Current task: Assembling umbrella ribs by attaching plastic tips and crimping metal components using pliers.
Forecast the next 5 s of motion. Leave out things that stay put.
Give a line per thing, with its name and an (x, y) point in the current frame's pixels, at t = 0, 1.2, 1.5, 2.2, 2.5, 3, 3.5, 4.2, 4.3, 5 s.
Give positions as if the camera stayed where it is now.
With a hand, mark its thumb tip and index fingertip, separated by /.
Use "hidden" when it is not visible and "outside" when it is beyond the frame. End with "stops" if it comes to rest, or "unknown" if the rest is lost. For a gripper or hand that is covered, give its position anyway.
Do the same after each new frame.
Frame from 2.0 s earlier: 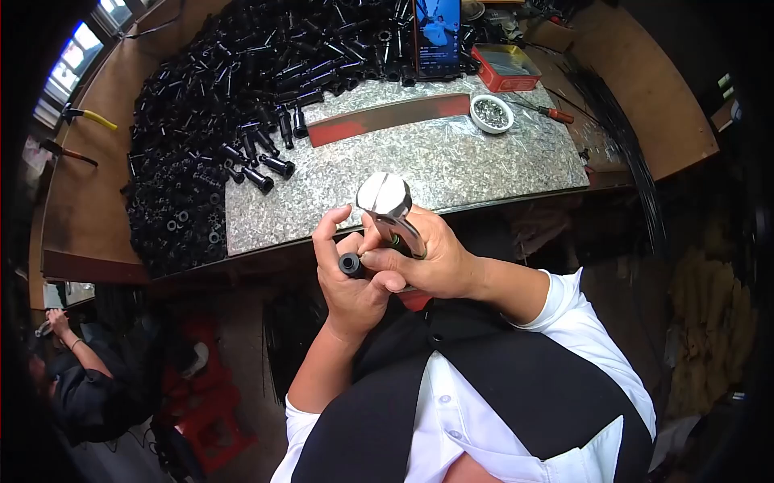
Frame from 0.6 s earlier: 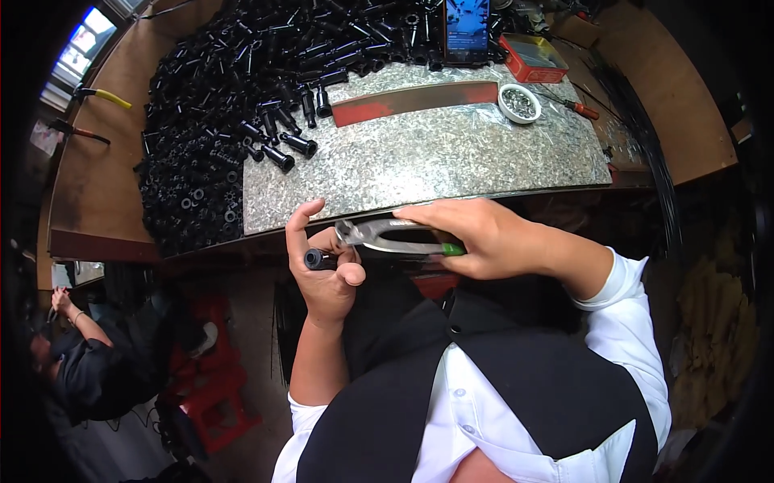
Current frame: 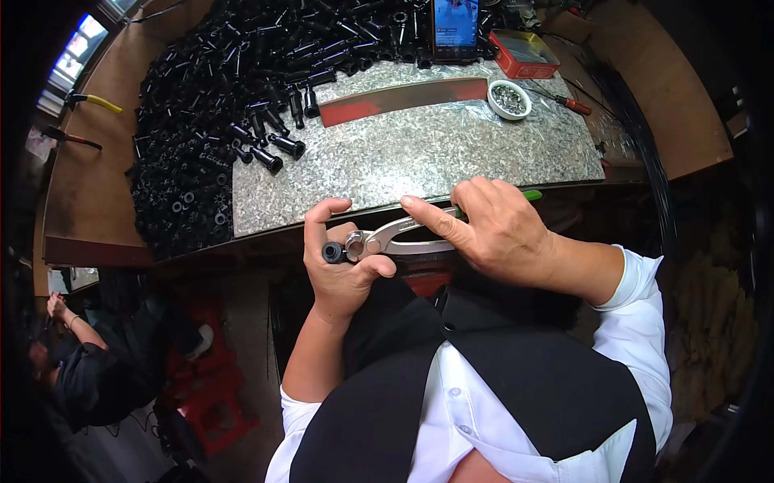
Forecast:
green-handled pincer pliers: (433, 232) (447, 251) (435, 264) (459, 137) (457, 145) stops
umbrella rib assembly with black runner: (335, 252) (345, 254) (340, 260) (179, 337) hidden hidden hidden hidden hidden hidden
bundle of black umbrella ribs: hidden hidden hidden hidden hidden (645, 154) (655, 148) (664, 79) (663, 67) (389, 41)
left hand: (400, 270)/(343, 203) (403, 250)/(359, 210) (384, 250)/(343, 206) (131, 328)/(130, 275) (284, 284)/(273, 275) (301, 265)/(286, 250) (315, 265)/(299, 247) (350, 270)/(340, 244) (369, 261)/(361, 236) (333, 33)/(291, 20)
right hand: (451, 231)/(407, 197) (472, 251)/(422, 216) (466, 278)/(421, 232) (489, 158)/(484, 119) (587, 145)/(595, 126) (634, 151)/(642, 148) (653, 136)/(656, 141) (661, 89)/(665, 97) (664, 78)/(668, 87) (488, 93)/(485, 64)

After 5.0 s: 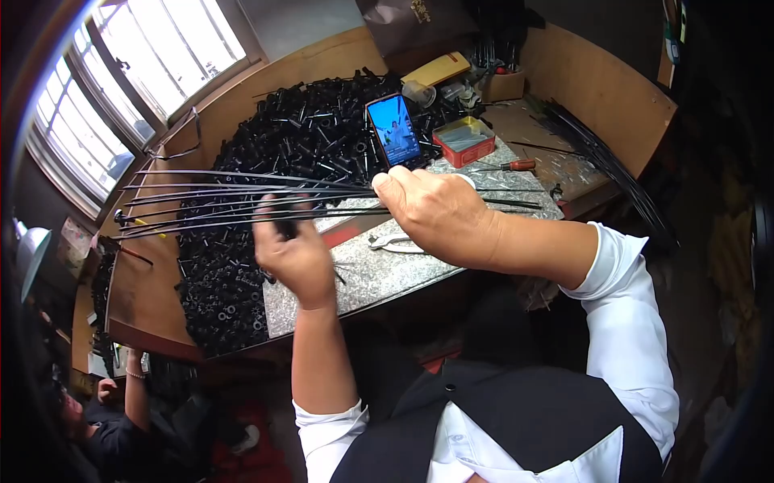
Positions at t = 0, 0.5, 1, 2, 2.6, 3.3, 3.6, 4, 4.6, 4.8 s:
green-handled pincer pliers: (409, 245) (409, 245) (409, 245) (409, 245) (453, 225) (447, 222) stops
bundle of black umbrella ribs: (327, 199) (318, 228) (316, 243) (378, 287) (386, 276) stops
left hand: (297, 200)/(271, 195) (281, 204)/(282, 197) (341, 239)/(343, 221) (401, 319)/(382, 271) (413, 313)/(395, 261) (411, 310)/(386, 257) stops
right hand: (399, 209)/(389, 191) (431, 294)/(416, 256) (433, 318)/(444, 319) (436, 278)/(430, 260) (487, 230)/(479, 212) (472, 141)/(469, 139) (474, 137)/(473, 134) (423, 168)/(418, 165) (387, 195)/(387, 195) (386, 195)/(386, 196)

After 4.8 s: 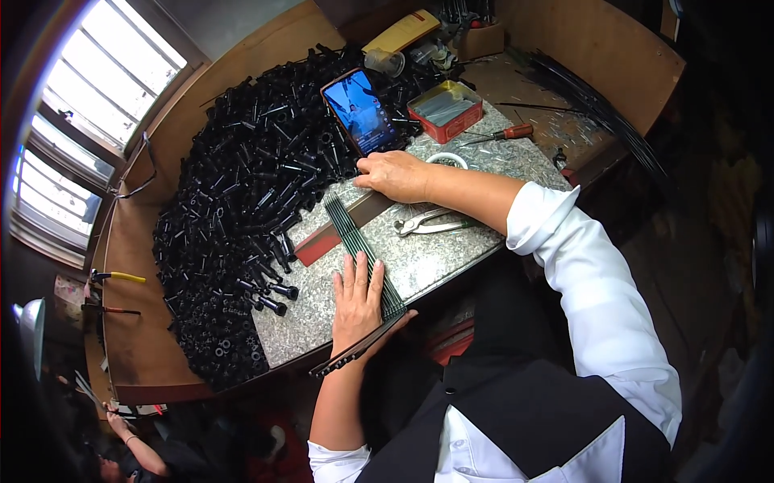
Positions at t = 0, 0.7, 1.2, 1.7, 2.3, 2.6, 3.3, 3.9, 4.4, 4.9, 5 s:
right hand: (368, 187)/(368, 187) (373, 179)/(369, 178) (362, 187)/(359, 186) (364, 174)/(370, 166) (457, 104)/(453, 100) (462, 109)/(461, 103) (369, 178)/(363, 177) (367, 183)/(362, 181) (363, 184)/(359, 183) (360, 185)/(355, 185) (358, 186)/(352, 186)

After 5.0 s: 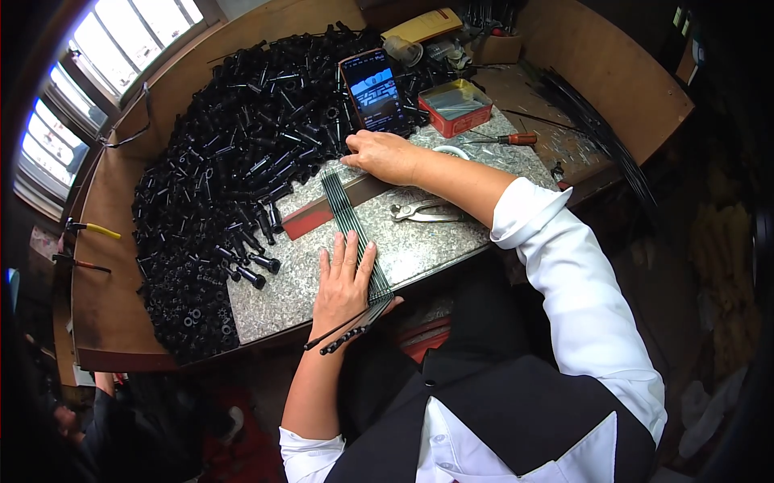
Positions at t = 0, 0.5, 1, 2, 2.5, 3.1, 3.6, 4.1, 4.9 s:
bundle of black umbrella ribs: hidden (367, 253) (366, 252) (359, 269) (365, 285) (368, 284) (365, 279) (362, 315) (281, 173)
thin metal wire: hidden hidden hidden (432, 170) (381, 277) (387, 272) (394, 279) (327, 342) hidden
right hand: (357, 166)/(350, 165) (353, 169)/(335, 165) (456, 98)/(452, 93) (445, 164)/(432, 157) (448, 268)/(407, 262) (447, 271)/(412, 260) (449, 271)/(417, 263) (393, 338)/(338, 312) outside

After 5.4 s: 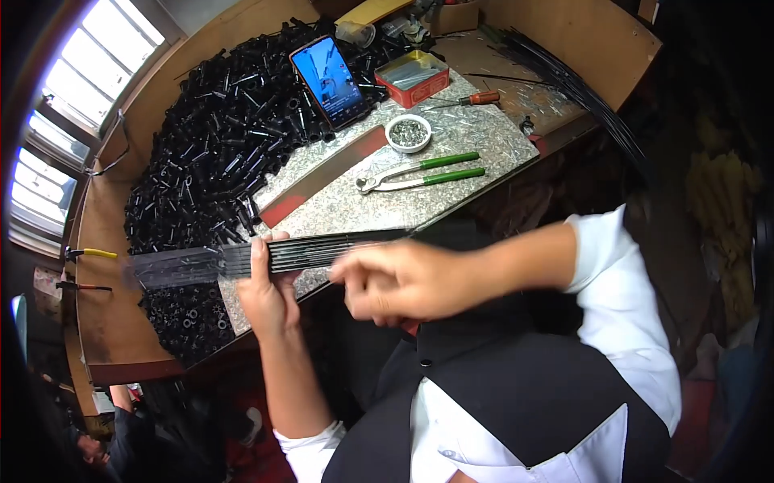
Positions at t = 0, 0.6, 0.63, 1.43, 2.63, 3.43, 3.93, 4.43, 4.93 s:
bundle of black umbrella ribs: (276, 257) (413, 131) (411, 131) (369, 267) (371, 281) (376, 284) (377, 289) stops
black plastic runner tube: hidden hidden hidden hidden hidden (213, 272) (301, 252) (316, 247) (316, 246)
thin metal wire: hidden hidden hidden (401, 247) (332, 244) (349, 236) (347, 242) (328, 256) (326, 259)
left hand: (255, 241)/(266, 235) (384, 281)/(400, 265) (389, 287)/(404, 270) (333, 224)/(300, 176) (314, 250)/(318, 239) (222, 268)/(217, 270) (293, 255)/(291, 234) (305, 251)/(306, 228) (307, 251)/(309, 227)
right hand: (352, 297)/(328, 269) (377, 132)/(368, 166) (372, 135)/(368, 168) (371, 307)/(380, 293) (349, 261)/(348, 264) (352, 252)/(356, 265) (350, 261)/(357, 271) (347, 266)/(350, 273) (345, 273)/(347, 278)

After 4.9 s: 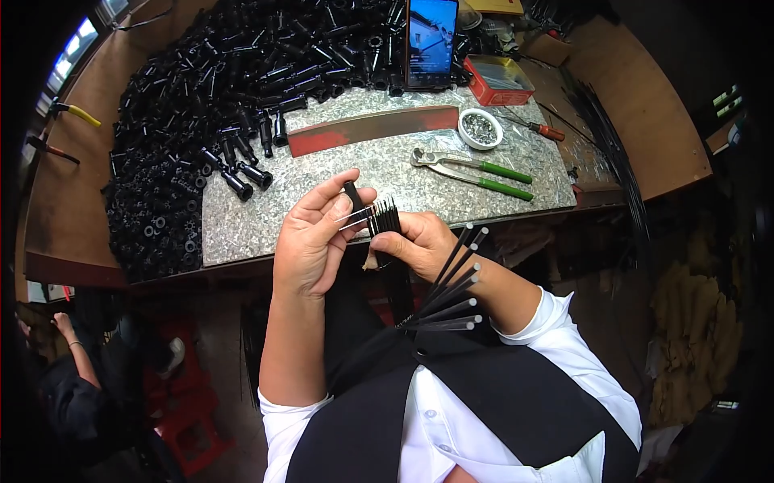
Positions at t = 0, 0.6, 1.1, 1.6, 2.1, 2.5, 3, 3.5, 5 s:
bundle of black umbrella ribs: (397, 273) (397, 274) (396, 279) (392, 270) (382, 277) (378, 278) (378, 274) (376, 274) (389, 283)
black plastic runner tube: (354, 198) (357, 203) (357, 208) (352, 211) (338, 208) (331, 207) (336, 206) (332, 205) (354, 204)
thin metal wire: (359, 217) (356, 221) (352, 223) (344, 227) (343, 222) (340, 222) (341, 219) (343, 217) (379, 194)
left hand: (344, 200)/(353, 174) (350, 211)/(359, 186) (366, 233)/(363, 204) (354, 232)/(354, 206) (335, 224)/(352, 211) (324, 224)/(344, 209) (327, 224)/(354, 212) (328, 222)/(349, 204) (342, 220)/(366, 204)
right hand: (376, 241)/(371, 247) (377, 244)/(369, 243) (375, 254)/(372, 250) (372, 251)/(377, 251) (361, 252)/(392, 250) (358, 250)/(391, 251) (359, 244)/(386, 249) (358, 246)/(377, 251) (371, 234)/(372, 242)

